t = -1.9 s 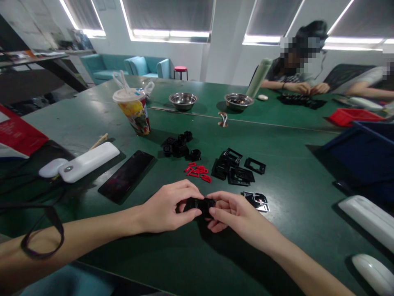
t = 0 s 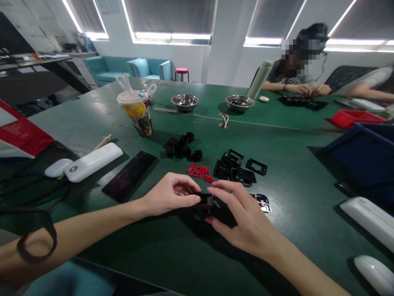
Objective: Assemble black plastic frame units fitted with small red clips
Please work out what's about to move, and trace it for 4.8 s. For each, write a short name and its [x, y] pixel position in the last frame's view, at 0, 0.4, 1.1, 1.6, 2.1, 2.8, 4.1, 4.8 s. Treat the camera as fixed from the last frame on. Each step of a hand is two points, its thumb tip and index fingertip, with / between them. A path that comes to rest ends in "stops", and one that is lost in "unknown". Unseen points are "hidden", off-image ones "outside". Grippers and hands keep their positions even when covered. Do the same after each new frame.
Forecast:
left hand: [203, 201]/[201, 194] [204, 202]/[204, 196] [199, 210]/[204, 201] [197, 209]/[199, 201] [197, 207]/[200, 201] [197, 210]/[200, 204] [196, 205]/[194, 208] [196, 206]/[192, 209]
right hand: [211, 214]/[209, 189] [215, 209]/[212, 206] [216, 211]/[214, 206] [215, 208]/[211, 204] [216, 207]/[211, 202] [216, 210]/[214, 208] [215, 211]/[219, 220] [214, 210]/[220, 221]

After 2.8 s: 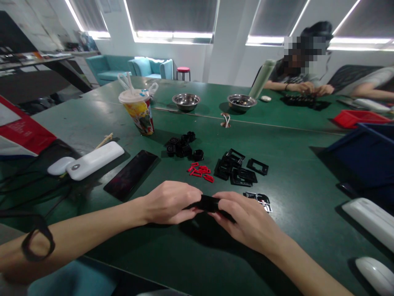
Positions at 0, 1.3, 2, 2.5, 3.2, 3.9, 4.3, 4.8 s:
left hand: [198, 209]/[200, 203] [196, 204]/[195, 207] [196, 205]/[193, 208] [197, 208]/[194, 210] [199, 209]/[194, 209] [198, 211]/[193, 210] [198, 212]/[192, 214] [198, 213]/[199, 211]
right hand: [217, 209]/[214, 207] [215, 210]/[220, 219] [214, 209]/[221, 221] [216, 211]/[221, 222] [215, 210]/[220, 220] [215, 211]/[220, 221] stops

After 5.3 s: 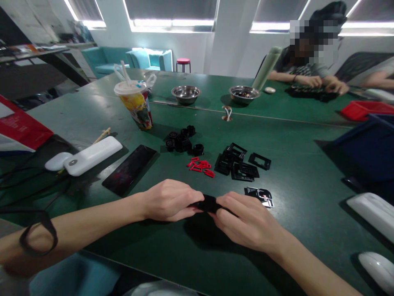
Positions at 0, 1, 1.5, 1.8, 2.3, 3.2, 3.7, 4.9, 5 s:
black plastic frame unit: [209, 203] [209, 204] [209, 203] [209, 202] [208, 200] [206, 205] [204, 206] [202, 214] [203, 214]
left hand: [197, 209]/[203, 203] [199, 210]/[202, 204] [201, 211]/[203, 205] [200, 210]/[201, 204] [199, 207]/[200, 204] [198, 211]/[196, 209] [201, 213]/[195, 210] [202, 226]/[191, 207] [201, 226]/[193, 206]
right hand: [216, 208]/[223, 222] [216, 209]/[224, 226] [215, 209]/[224, 227] [215, 209]/[225, 226] [214, 208]/[220, 223] [217, 209]/[214, 215] [212, 214]/[215, 222] [208, 223]/[216, 229] [207, 227]/[216, 229]

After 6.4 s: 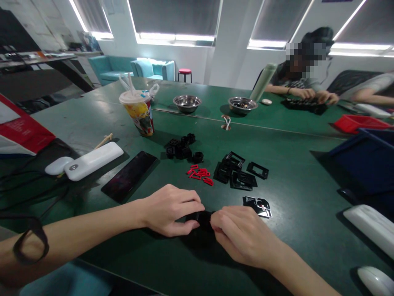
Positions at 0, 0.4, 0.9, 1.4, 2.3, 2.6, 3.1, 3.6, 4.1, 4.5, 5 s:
left hand: [196, 222]/[202, 211] [196, 216]/[201, 213] [194, 214]/[201, 213] [193, 215]/[202, 214] [194, 215]/[198, 215] [194, 215]/[198, 216] [194, 214]/[198, 215] [197, 227]/[197, 216] [196, 226]/[198, 216] [197, 226]/[199, 216] [200, 232]/[199, 213]
right hand: [216, 222]/[214, 233] [214, 220]/[212, 228] [212, 220]/[211, 226] [212, 221]/[209, 224] [210, 220]/[207, 223] [212, 221]/[207, 223] [211, 221]/[206, 221] [211, 219]/[206, 219] [212, 219]/[206, 217] [212, 221]/[206, 218] [215, 214]/[212, 215]

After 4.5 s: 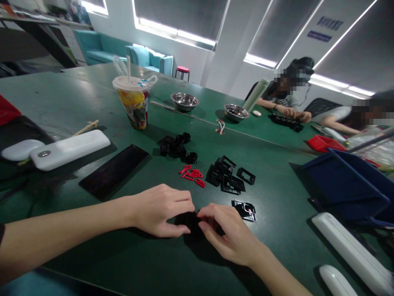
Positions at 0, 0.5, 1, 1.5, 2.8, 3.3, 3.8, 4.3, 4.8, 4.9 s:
left hand: [187, 228]/[189, 217] [191, 234]/[190, 214] [182, 180]/[181, 183] [179, 176]/[178, 176] [178, 185]/[176, 182] [92, 185]/[104, 163] [95, 182]/[102, 159] [105, 178]/[107, 159] [127, 147]/[119, 147] [128, 137]/[125, 143]
right hand: [203, 223]/[198, 220] [207, 217]/[204, 217] [207, 221]/[205, 222] [207, 221]/[205, 222] [210, 187]/[207, 183] [202, 190]/[201, 181] [199, 187]/[200, 179] [201, 185]/[201, 186] [202, 183]/[205, 186] [203, 183]/[206, 186]

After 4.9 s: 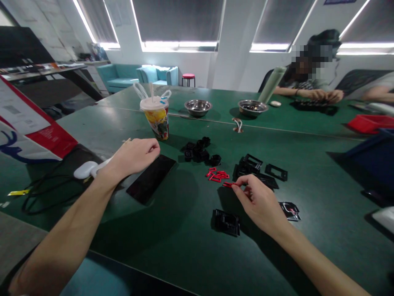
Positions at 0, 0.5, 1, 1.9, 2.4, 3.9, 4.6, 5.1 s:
small red clip: [234, 186] [235, 189] [237, 187] [234, 188] [236, 191] [227, 217] [225, 220] [229, 218]
left hand: [159, 150]/[156, 156] [168, 148]/[167, 144] [160, 167]/[157, 155] [138, 194]/[153, 164] [164, 154]/[163, 152] [217, 218]/[218, 223] [217, 223]/[213, 227] [172, 176]/[171, 147]
right hand: [233, 184]/[236, 187] [233, 191]/[231, 188] [237, 190]/[230, 187] [234, 191]/[228, 188] [237, 194]/[231, 189] [230, 222]/[227, 215] [232, 221]/[223, 215] [237, 221]/[229, 215]

